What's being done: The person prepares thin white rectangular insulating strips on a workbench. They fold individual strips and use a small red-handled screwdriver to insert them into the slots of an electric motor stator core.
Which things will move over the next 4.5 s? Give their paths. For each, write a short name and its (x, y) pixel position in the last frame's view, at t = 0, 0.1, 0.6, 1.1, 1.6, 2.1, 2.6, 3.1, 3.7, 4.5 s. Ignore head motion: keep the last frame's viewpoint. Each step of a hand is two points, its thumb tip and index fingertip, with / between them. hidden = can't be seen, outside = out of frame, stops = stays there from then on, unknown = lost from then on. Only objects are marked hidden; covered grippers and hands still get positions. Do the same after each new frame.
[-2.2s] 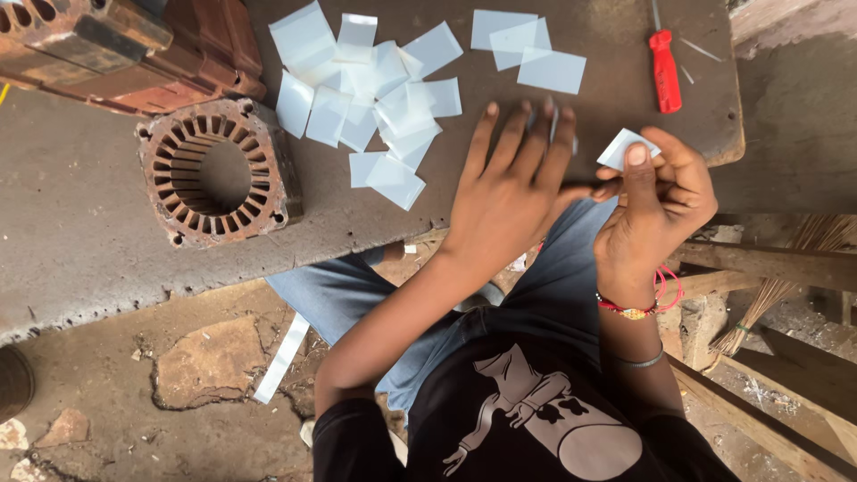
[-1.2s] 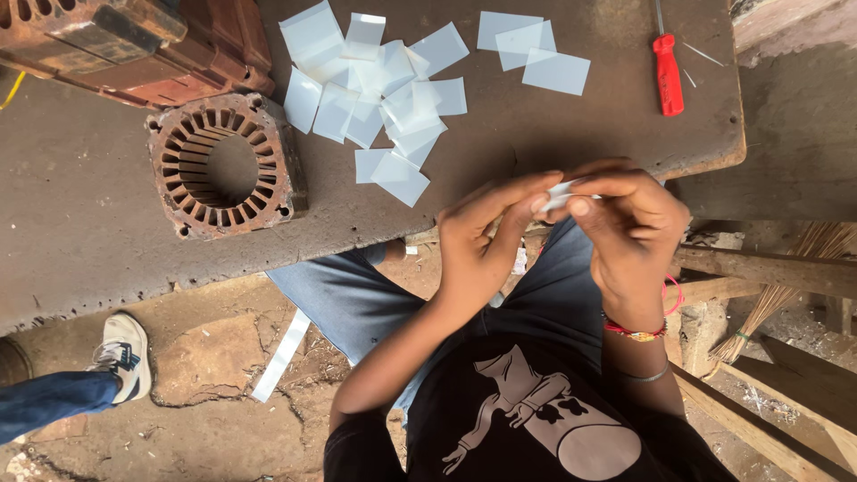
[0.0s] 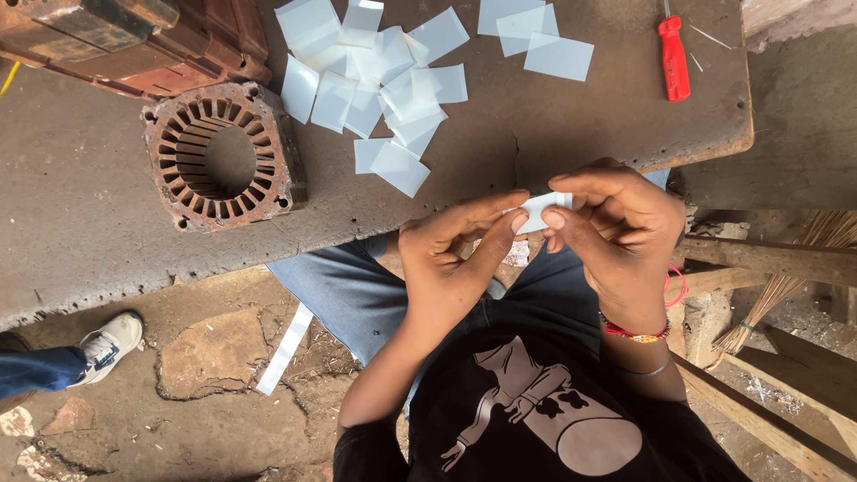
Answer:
folded white insulating strip: (544, 210) (544, 212) (543, 233) (536, 225) (531, 209) (635, 129) (640, 131) (562, 194) (555, 210) (545, 224)
white insulating strip: (538, 213) (538, 215) (536, 234) (532, 225) (524, 210) (427, 72) stops
white insulating strip: (528, 29) (528, 29) (528, 29) (528, 29) (528, 29) (536, 30) (546, 158) (555, 196) (549, 213) (537, 227)
left hand: (516, 223)/(516, 197) (515, 222)/(517, 198) (515, 238)/(518, 213) (504, 227)/(503, 216) (511, 216)/(507, 197) (545, 92)/(548, 41) (555, 207)/(570, 168) (528, 207)/(533, 175) (522, 222)/(520, 201) (517, 229)/(517, 211)
right hand: (549, 213)/(559, 182) (551, 218)/(554, 181) (554, 226)/(556, 220) (567, 211)/(538, 201) (548, 215)/(541, 191) (647, 129)/(655, 120) (650, 134)/(658, 128) (559, 198)/(573, 168) (557, 208)/(560, 184) (553, 225)/(549, 213)

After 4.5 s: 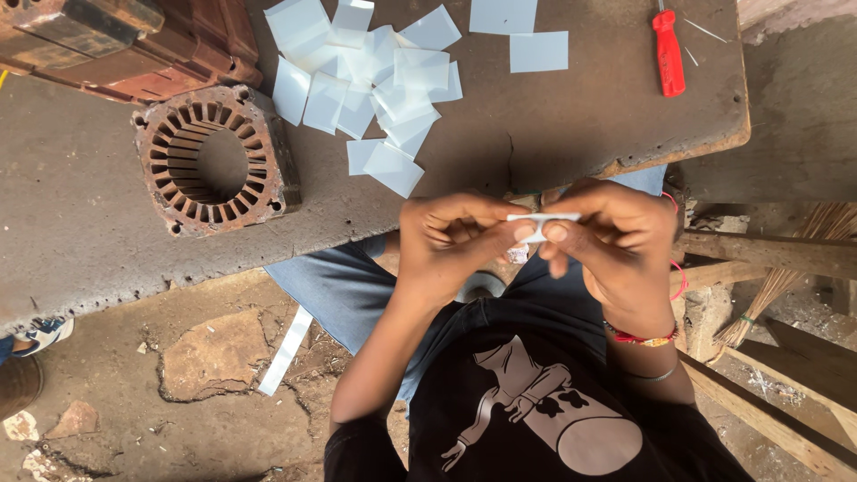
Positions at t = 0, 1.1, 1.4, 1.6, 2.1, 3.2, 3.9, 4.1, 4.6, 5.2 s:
folded white insulating strip: (545, 224) (597, 137) (608, 137) (606, 137) (601, 141) (551, 199) (543, 210) (543, 210) (535, 225) (528, 217)
white insulating strip: (537, 226) (400, 64) (406, 49) stops
white insulating strip: (538, 51) (538, 51) (560, 63) (550, 77) (553, 125) (541, 196) (536, 214) (537, 213) (529, 227) (522, 217)
left hand: (517, 229)/(516, 211) (443, 76)/(418, 42) (565, 111)/(555, 59) (560, 184)/(542, 125) (560, 195)/(542, 131) (515, 202)/(521, 176) (513, 220)/(518, 192) (511, 219)/(516, 194) (509, 242)/(514, 208) (505, 221)/(495, 214)
right hand: (553, 225)/(549, 213) (607, 137)/(616, 124) (620, 136)/(627, 126) (616, 136)/(624, 124) (611, 141)/(619, 132) (547, 198)/(554, 185) (549, 209)/(557, 185) (550, 214)/(557, 175) (549, 219)/(551, 210) (570, 216)/(538, 201)

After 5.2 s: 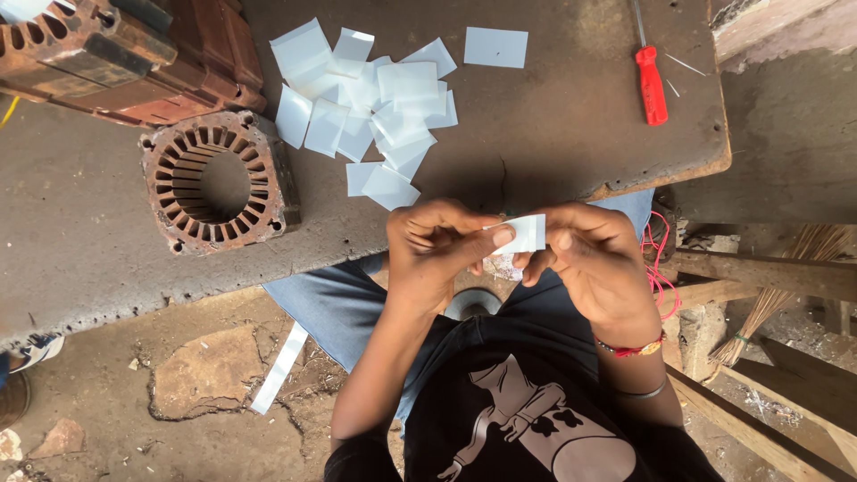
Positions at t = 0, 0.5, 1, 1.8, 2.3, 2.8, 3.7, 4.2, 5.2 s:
folded white insulating strip: (524, 234) (531, 229) (530, 202) (618, 153) (574, 184) (539, 228) (537, 230) (535, 248) (530, 238)
white insulating strip: (518, 234) (527, 232) (523, 204) (350, 21) (350, 21) (350, 21) (350, 21) (350, 21) hidden
white insulating strip: (495, 47) (495, 47) (495, 47) (520, 155) (501, 175) (532, 231) (530, 233) (528, 250) (525, 243)
left hand: (502, 238)/(492, 231) (512, 240)/(503, 237) (492, 215)/(487, 202) (559, 217)/(547, 171) (479, 215)/(510, 175) (509, 239)/(512, 210) (504, 239)/(505, 211) (508, 261)/(519, 230) (505, 250)/(505, 237)
right hand: (563, 233)/(534, 219) (545, 239)/(541, 228) (542, 208)/(547, 191) (629, 158)/(638, 150) (593, 185)/(598, 178) (539, 226)/(545, 202) (532, 234)/(539, 205) (553, 243)/(555, 235) (537, 239)/(534, 238)

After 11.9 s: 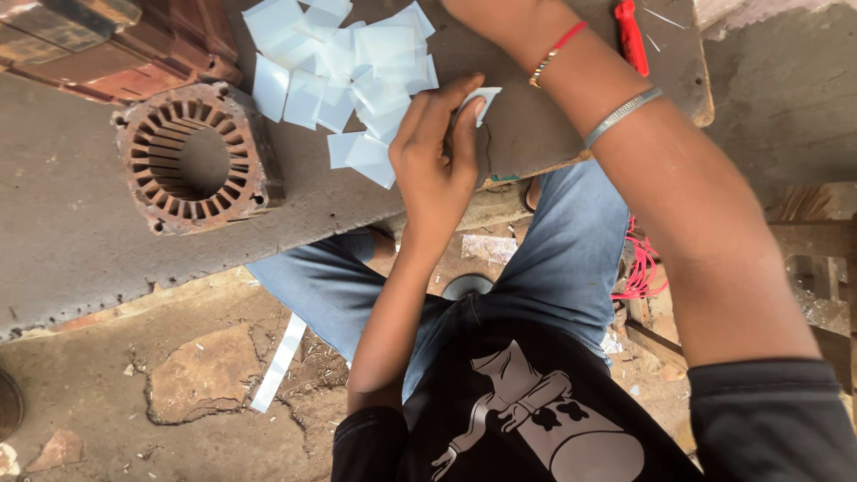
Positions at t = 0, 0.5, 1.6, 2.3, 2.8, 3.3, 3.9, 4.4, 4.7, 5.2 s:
red-handled screwdriver: (628, 27) (628, 27) (628, 27) (628, 27) (628, 27) (628, 27) (628, 27) (645, 11) (640, 8) (660, 1)
folded white insulating strip: (479, 102) (476, 111) (473, 33) (500, 24) hidden hidden hidden hidden hidden hidden
pile of white insulating strips: (343, 72) (343, 72) (350, 52) (379, 20) (428, 11) (435, 14) (445, 33) (485, 7) outside (482, 3)
left hand: (474, 103)/(473, 77) (466, 107)/(455, 76) (426, 96)/(351, 8) (452, 94)/outside (498, 109)/outside (513, 108)/outside (515, 110)/outside (543, 59)/outside (532, 50)/outside (483, 95)/(463, 47)

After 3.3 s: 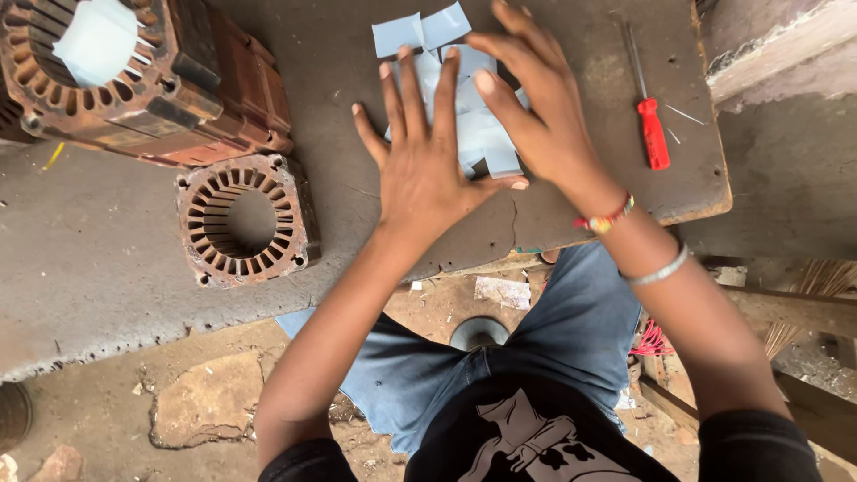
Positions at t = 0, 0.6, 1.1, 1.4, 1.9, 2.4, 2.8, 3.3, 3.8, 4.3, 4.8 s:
red-handled screwdriver: (648, 112) (648, 112) (649, 110) (645, 105) (662, 103) (661, 102) (658, 104) (615, 174) (574, 240) (569, 242) (546, 235)
pile of white insulating strips: (462, 107) (470, 121) (506, 96) (515, 90) (503, 99) stops
white insulating strip: hidden hidden hidden hidden hidden (469, 131) (469, 127) (473, 212) stops
left hand: (527, 184)/(444, 57) (529, 187)/(451, 67) (556, 142)/(526, 69) (546, 142)/(491, 53) (500, 173)/(485, 133) (475, 135)/(468, 118) (456, 127)/(450, 122) (457, 251)/(478, 217) (471, 246)/(488, 209) (477, 262)/(483, 228) (483, 255)/(493, 223)
right hand: (478, 82)/(478, 45) (490, 143)/(475, 119) (624, 111)/(648, 86) (631, 107)/(645, 104) (654, 97)/(660, 98) (647, 97)/(657, 98) (648, 99)/(657, 99) (617, 185)/(604, 168) (575, 253)/(533, 214) (574, 261)/(526, 229) (551, 247)/(514, 212)

